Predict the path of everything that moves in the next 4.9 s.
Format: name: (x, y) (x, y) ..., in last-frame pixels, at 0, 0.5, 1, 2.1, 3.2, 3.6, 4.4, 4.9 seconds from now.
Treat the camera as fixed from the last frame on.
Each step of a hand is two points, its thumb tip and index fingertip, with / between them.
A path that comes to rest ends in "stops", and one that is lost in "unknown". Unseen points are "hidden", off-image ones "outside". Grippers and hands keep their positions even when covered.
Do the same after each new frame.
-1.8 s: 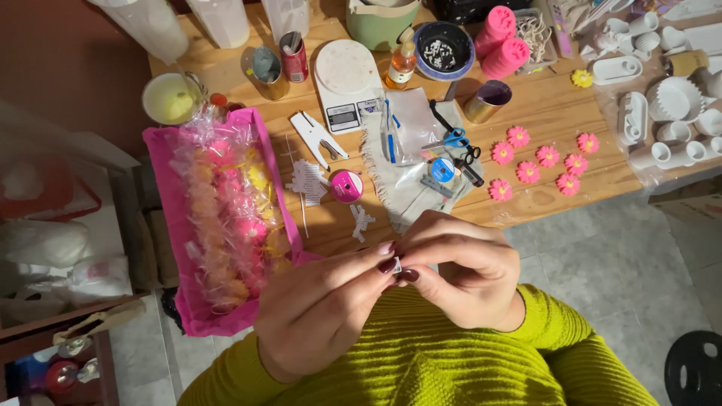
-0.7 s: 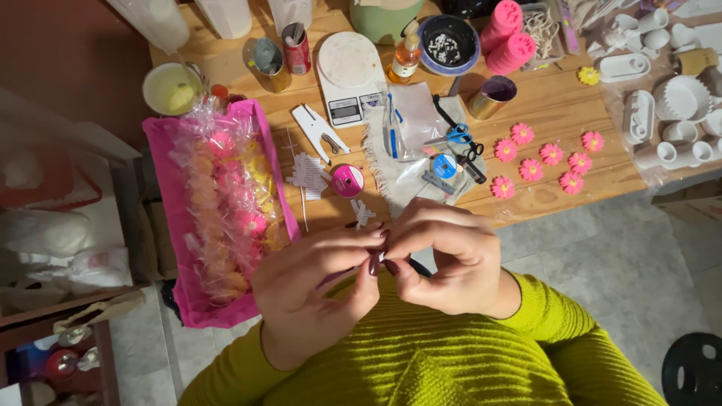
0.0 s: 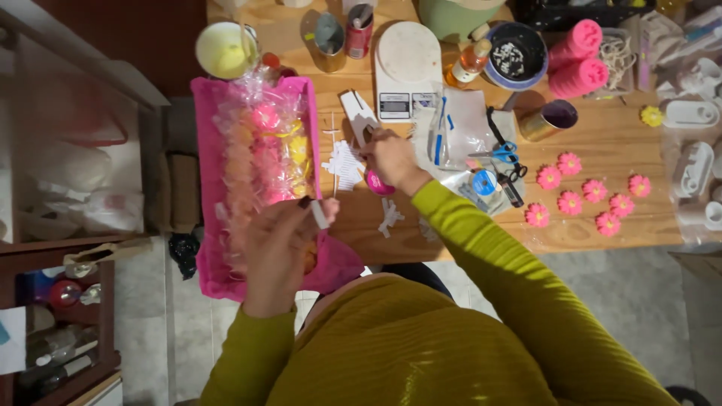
small white sticker label: (319, 214) (360, 217) (458, 251) (504, 256) (488, 235) (501, 238) (438, 218) (437, 220)
left hand: (301, 207)/(311, 203) (350, 207)/(364, 212) (439, 233)/(455, 237) (470, 200)/(542, 210) (480, 240)/(484, 220) (484, 238)/(492, 221) (449, 261)/(444, 228) (450, 262)/(447, 229)
right hand: (369, 156)/(364, 154) (365, 139)/(380, 137) (486, 253)/(483, 245) (527, 264)/(530, 250) (547, 239)/(544, 228) (528, 238)/(533, 232) (449, 215)/(447, 214) (440, 213)/(442, 214)

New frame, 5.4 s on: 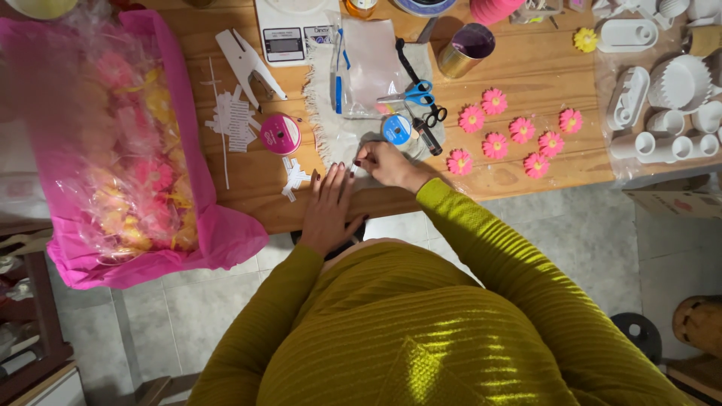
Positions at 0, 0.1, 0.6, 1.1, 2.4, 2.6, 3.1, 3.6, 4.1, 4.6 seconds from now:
clear cellophane bag: (358, 165) (358, 165) (358, 165) (356, 146) (317, 137) (316, 153) (417, 171) (522, 134) (536, 89) (608, 27)
yellow flower candle: (585, 39) (585, 39) (585, 39) (585, 39) (585, 39) (585, 39) (585, 39) (585, 39) (579, 53) (586, 49)
left hand: (367, 215)/(350, 174) (367, 215)/(347, 175) (367, 214)/(347, 172) (369, 214)/(348, 173) (294, 160)/(301, 122) (323, 128)/(336, 128) (383, 170)/(395, 152) (439, 151)/(448, 144) (462, 97)/(488, 83) (513, 58)/(541, 43)
right hand: (357, 163)/(359, 163) (357, 163)/(359, 163) (355, 166)/(370, 155) (355, 160)/(377, 145) (357, 153)/(354, 109) (355, 169)/(366, 104) (416, 196)/(430, 183) (488, 175)/(493, 159) (572, 50)/(594, 64) (586, 57)/(604, 52)

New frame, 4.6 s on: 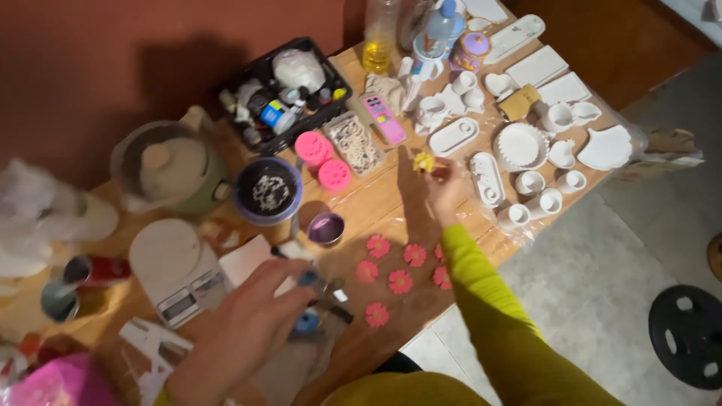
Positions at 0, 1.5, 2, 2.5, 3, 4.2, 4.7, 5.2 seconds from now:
clear cellophane bag: (322, 295) outside outside (280, 377) outside stops
yellow flower candle: (423, 162) outside outside (298, 376) (273, 405) stops
black wick trimmer scissors: (299, 272) (299, 272) (299, 272) (299, 272) (299, 272) (299, 272) (299, 270) (343, 278)
yellow ribbon piece: hidden hidden hidden hidden hidden (323, 323) (311, 340) (306, 341)
left hand: (299, 311)/(309, 293) outside (235, 405)/(227, 385) (292, 362)/(291, 352) (250, 400)/(237, 387) (330, 335)/(328, 331) (306, 337)/(311, 324) (302, 344)/(310, 325)
right hand: (426, 169)/(436, 159) outside (293, 362)/(290, 353) (350, 316)/(348, 309) (329, 320)/(325, 312) (336, 363)/(336, 362) (344, 287)/(344, 277) (372, 287)/(371, 275)

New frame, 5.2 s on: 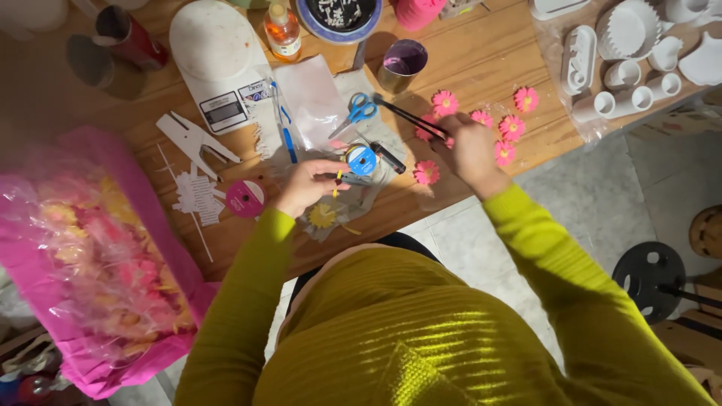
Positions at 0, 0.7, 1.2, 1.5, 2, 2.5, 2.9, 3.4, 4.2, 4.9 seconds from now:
yellow flower candle: (322, 215) (322, 215) (322, 215) (322, 215) (322, 215) (322, 215) (327, 213) (332, 214) (338, 220) (320, 220)
black wick trimmer scissors: (415, 118) (394, 197) (427, 184) (367, 109) (373, 101) stops
yellow ribbon piece: (337, 184) (346, 193) (337, 191) (335, 203) (336, 179) (370, 127) (344, 126) stops
gray clothespin: (358, 180) (358, 180) (358, 180) (358, 180) (358, 180) (358, 180) (353, 176) (372, 197) (338, 200) (325, 202)
left hand: (335, 184)/(347, 169) (346, 193)/(365, 175) (339, 185)/(347, 150) (335, 193)/(329, 166) (310, 172)/(300, 153) (319, 196)/(318, 187) (319, 198)/(324, 190) (321, 200)/(330, 188) (330, 211)/(348, 183) (312, 213)/(323, 178)
right hand: (433, 142)/(437, 129) (434, 207)/(420, 206) (426, 186)/(422, 180) (388, 134)/(394, 127) (357, 194)/(350, 196) (383, 138)/(385, 125) (371, 185)/(376, 174) (395, 196)/(392, 195) (360, 200)/(359, 199) (358, 168)/(361, 168)

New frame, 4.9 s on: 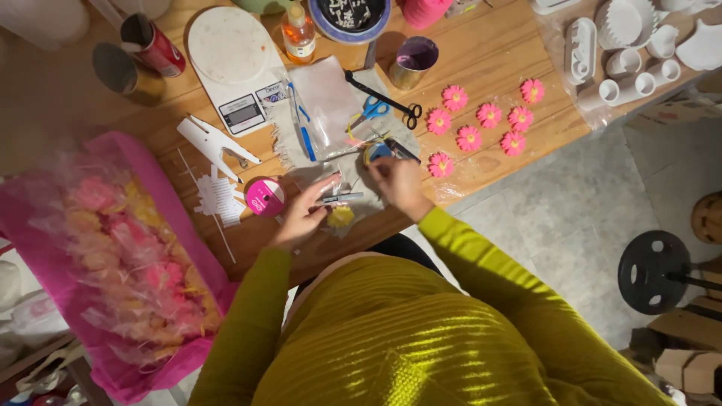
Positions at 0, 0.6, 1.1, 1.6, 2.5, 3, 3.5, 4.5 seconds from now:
clear cellophane bag: (340, 195) (351, 187) (347, 191) (356, 193) (364, 189) (369, 185) stops
yellow flower candle: (341, 215) (349, 206) (347, 209) (353, 209) (363, 205) (368, 202) (373, 202) (377, 200)
yellow ribbon piece: (353, 124) (362, 126) (360, 171) (363, 195) (359, 194) (351, 191) hidden hidden
gray clothespin: (341, 198) (350, 190) (356, 202) (357, 197) (365, 189) (364, 185) (362, 182) hidden
left hand: (324, 211)/(335, 176) (336, 205)/(328, 156) (327, 180)/(343, 175) (342, 189)/(350, 180) (341, 195)/(341, 192) (337, 202)/(331, 204) (359, 199)/(358, 194) (360, 190)/(357, 185)
right hand: (370, 165)/(373, 165) (398, 137)/(384, 131) (378, 159)/(376, 155) (377, 201)/(374, 195) (379, 195)/(380, 188) (378, 190)/(390, 175) (372, 189)/(372, 176) (365, 182)/(364, 169)

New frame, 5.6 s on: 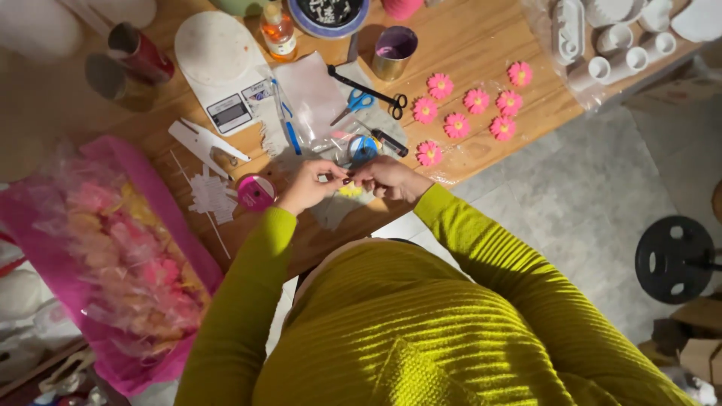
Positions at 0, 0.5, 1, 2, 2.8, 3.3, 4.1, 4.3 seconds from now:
yellow flower candle: (350, 189) (349, 191) (347, 183) (336, 182) (342, 179) (340, 186) stops
left hand: (343, 181)/(344, 177) (343, 180)/(338, 164) (341, 172)/(340, 168) (323, 160)/(322, 155) (311, 166)/(310, 167) (332, 170)/(333, 172) (334, 178)/(325, 165) (321, 173)/(318, 168)
right hand: (356, 178)/(358, 184) (348, 175)/(350, 180) (352, 166)/(351, 173) (355, 165)/(358, 165) (367, 167)/(371, 166) (351, 182)/(351, 183) (342, 170)/(344, 171) (347, 174)/(348, 173)

